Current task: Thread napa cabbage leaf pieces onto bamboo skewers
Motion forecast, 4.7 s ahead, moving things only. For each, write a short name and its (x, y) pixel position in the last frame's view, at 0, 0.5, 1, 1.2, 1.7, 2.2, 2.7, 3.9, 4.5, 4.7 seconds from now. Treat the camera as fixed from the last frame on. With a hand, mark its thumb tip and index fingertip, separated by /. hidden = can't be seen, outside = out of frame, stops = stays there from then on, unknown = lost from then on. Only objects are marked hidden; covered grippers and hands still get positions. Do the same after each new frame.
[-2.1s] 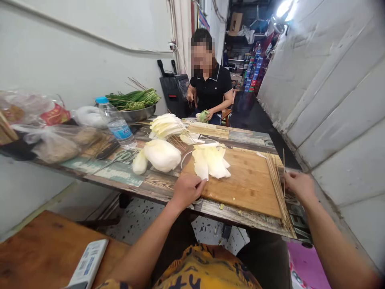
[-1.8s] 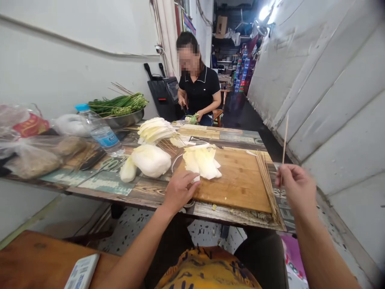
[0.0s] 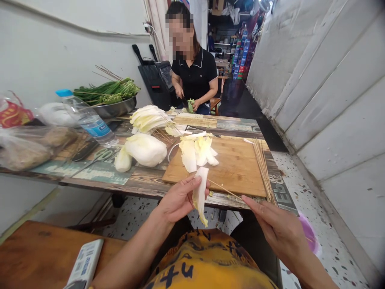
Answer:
bamboo skewer: (229, 191) (229, 191) (230, 193) (230, 192) (231, 193) (230, 193) (229, 194) (236, 177) (230, 185) (227, 188)
napa cabbage leaf piece: (201, 195) (201, 198) (201, 193) (202, 191) (203, 190) (207, 194) (204, 193) (231, 193) (227, 199) (227, 201)
napa cabbage leaf piece: (189, 157) (189, 157) (189, 157) (189, 157) (189, 157) (189, 157) (189, 157) (189, 149) (194, 182) (192, 184)
left hand: (202, 179)/(205, 180) (203, 181)/(205, 183) (205, 181)/(207, 183) (206, 181)/(209, 185) (209, 181)/(212, 187) (214, 184)/(216, 191) (208, 184)/(212, 191) (205, 162)/(208, 162) (186, 158)/(187, 157) (193, 163)/(193, 162)
right hand: (257, 212)/(242, 199) (257, 211)/(242, 198) (262, 215)/(245, 201) (262, 214)/(246, 200) (258, 211)/(243, 200) (252, 208)/(235, 198) (253, 209)/(238, 201) (255, 199)/(249, 199) (256, 209)/(246, 205) (254, 211)/(245, 207)

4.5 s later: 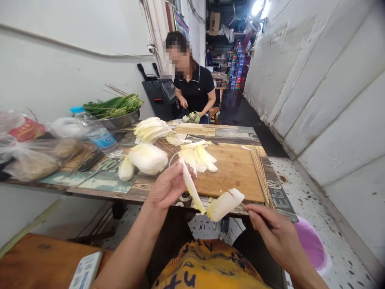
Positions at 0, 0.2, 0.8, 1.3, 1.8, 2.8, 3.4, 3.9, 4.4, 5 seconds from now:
bamboo skewer: (227, 190) (224, 193) (225, 193) (225, 195) (225, 195) (229, 196) (228, 197) (242, 181) (243, 184) (231, 190)
napa cabbage leaf piece: (225, 204) (225, 206) (227, 206) (227, 207) (228, 208) (233, 218) (225, 216) (239, 200) (240, 200) (229, 203)
napa cabbage leaf piece: (192, 187) (190, 188) (193, 193) (193, 194) (193, 194) (198, 196) (208, 201) (229, 187) (230, 187) (218, 192)
napa cabbage leaf piece: hidden hidden hidden hidden hidden hidden hidden (200, 161) (201, 155) (199, 188)
left hand: (185, 165)/(186, 164) (192, 170)/(192, 169) (199, 174)/(199, 180) (199, 175)/(200, 180) (200, 175)/(200, 181) (206, 182)/(209, 186) (218, 190)/(218, 200) (190, 165)/(196, 161) (210, 167)/(215, 170) (204, 167)/(207, 171)
right hand: (252, 213)/(244, 210) (250, 215)/(243, 212) (252, 214)/(243, 210) (253, 217)/(244, 211) (254, 217)/(243, 211) (262, 218)/(251, 213) (254, 214)/(244, 212) (264, 208)/(256, 204) (266, 209)/(258, 205) (254, 210)/(246, 208)

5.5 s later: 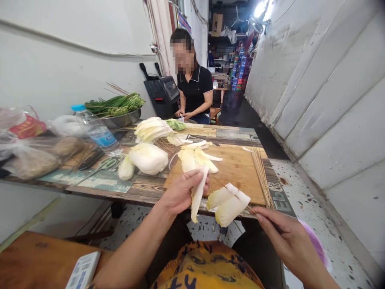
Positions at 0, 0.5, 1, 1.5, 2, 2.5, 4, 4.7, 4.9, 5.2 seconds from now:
bamboo skewer: (232, 193) (233, 195) (234, 197) (234, 196) (250, 185) (255, 186) (237, 196) stops
napa cabbage leaf piece: (233, 208) (233, 211) (233, 216) (230, 219) (244, 201) (247, 199) (236, 210) (236, 215) stops
napa cabbage leaf piece: (221, 196) (221, 199) (221, 203) (218, 203) (235, 187) (239, 186) (226, 198) (226, 201) stops
napa cabbage leaf piece: (199, 193) (198, 192) (198, 190) (204, 192) (227, 179) (233, 177) (218, 190) (217, 193) stops
napa cabbage leaf piece: (211, 165) (211, 165) (211, 165) (211, 165) (211, 165) (218, 169) (201, 192) stops
left hand: (206, 174)/(209, 175) (206, 173)/(207, 178) (209, 177)/(210, 181) (213, 179)/(215, 186) (206, 165)/(210, 161) (215, 170)/(221, 172) (209, 174)/(211, 177) (210, 174)/(210, 179) stops
right hand: (258, 217)/(249, 213) (258, 218)/(249, 214) (262, 221)/(251, 217) (258, 217)/(247, 214) (270, 209)/(262, 205) (273, 209)/(264, 204) (261, 217)/(253, 217) stops

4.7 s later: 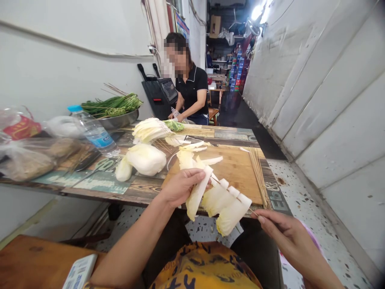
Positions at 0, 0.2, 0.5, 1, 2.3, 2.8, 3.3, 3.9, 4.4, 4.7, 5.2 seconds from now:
left hand: (208, 174)/(208, 179) (208, 174)/(209, 181) (208, 176)/(211, 180) (213, 181)/(215, 184) (208, 176)/(209, 181) (209, 179)/(211, 180) (208, 174)/(209, 178) (209, 175)/(210, 176) (210, 175)/(210, 178) (210, 176)/(211, 178) (211, 178)/(215, 175)

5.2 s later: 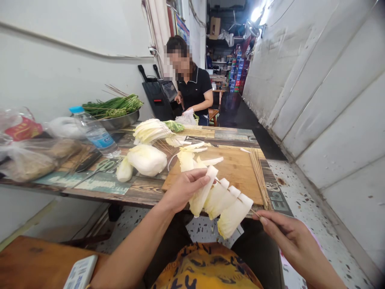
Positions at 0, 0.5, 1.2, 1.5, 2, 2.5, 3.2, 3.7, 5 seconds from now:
napa cabbage leaf piece: (235, 216) (235, 218) (236, 219) (233, 215) (231, 221) (234, 210) (245, 186) (246, 186) (245, 183)
napa cabbage leaf piece: (224, 202) (225, 203) (225, 205) (223, 201) (219, 208) (223, 199) (234, 180) (236, 180) (236, 175)
napa cabbage leaf piece: (217, 195) (217, 197) (217, 198) (216, 194) (211, 203) (214, 193) (229, 175) (230, 175) (231, 169)
napa cabbage leaf piece: (203, 192) (205, 195) (206, 195) (208, 189) (204, 198) (210, 183) (225, 170) (225, 170) (226, 165)
napa cabbage leaf piece: (201, 164) (201, 164) (201, 164) (201, 164) (201, 164) (201, 164) (201, 164) (203, 170) (192, 167)
left hand: (212, 178)/(215, 176) (215, 184)/(217, 187) (218, 186)/(217, 192) (216, 180)/(219, 178) (217, 194)/(216, 194) (213, 187)/(214, 171) (200, 196)/(211, 185) (201, 175)/(198, 172) (230, 201)/(228, 179)
right hand: (261, 219)/(250, 218) (261, 220)/(251, 218) (260, 220)/(250, 219) (260, 217)/(248, 214) (256, 221)/(247, 225) (261, 217)/(251, 214) (249, 209)/(244, 207) (249, 209)/(244, 207) (258, 210)/(245, 200)

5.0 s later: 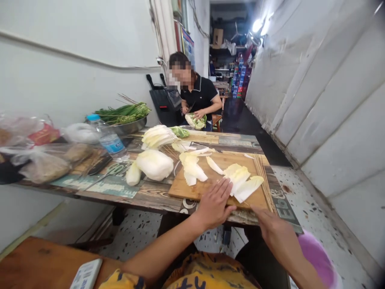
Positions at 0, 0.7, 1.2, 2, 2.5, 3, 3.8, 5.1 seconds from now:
bamboo skewer: (238, 201) (170, 118) (172, 133) hidden hidden hidden hidden hidden
napa cabbage leaf piece: (249, 189) (162, 128) (156, 138) hidden hidden hidden hidden hidden
napa cabbage leaf piece: (240, 181) (156, 121) (152, 133) hidden hidden hidden hidden hidden
napa cabbage leaf piece: (236, 175) (150, 116) (150, 130) hidden hidden hidden hidden hidden
napa cabbage leaf piece: (231, 171) (144, 110) (147, 127) hidden hidden hidden hidden hidden
bamboo skewer: hidden hidden hidden (266, 174) (261, 145) (252, 163) (229, 207) (235, 203)
napa cabbage leaf piece: (197, 170) (197, 170) (197, 170) (197, 170) (197, 170) (202, 179) (215, 201) (211, 206)
left hand: (235, 207)/(233, 184) (214, 198)/(215, 185) (217, 198)/(216, 185) (213, 197)/(215, 189) (204, 191)/(213, 183) unknown
right hand: (263, 217)/(250, 207) (179, 127)/(179, 129) (177, 137)/(179, 134) (262, 177)/(264, 176) (263, 159)/(263, 158) (246, 204)/(237, 193) (240, 217)/(231, 205) (258, 223)/(245, 210)

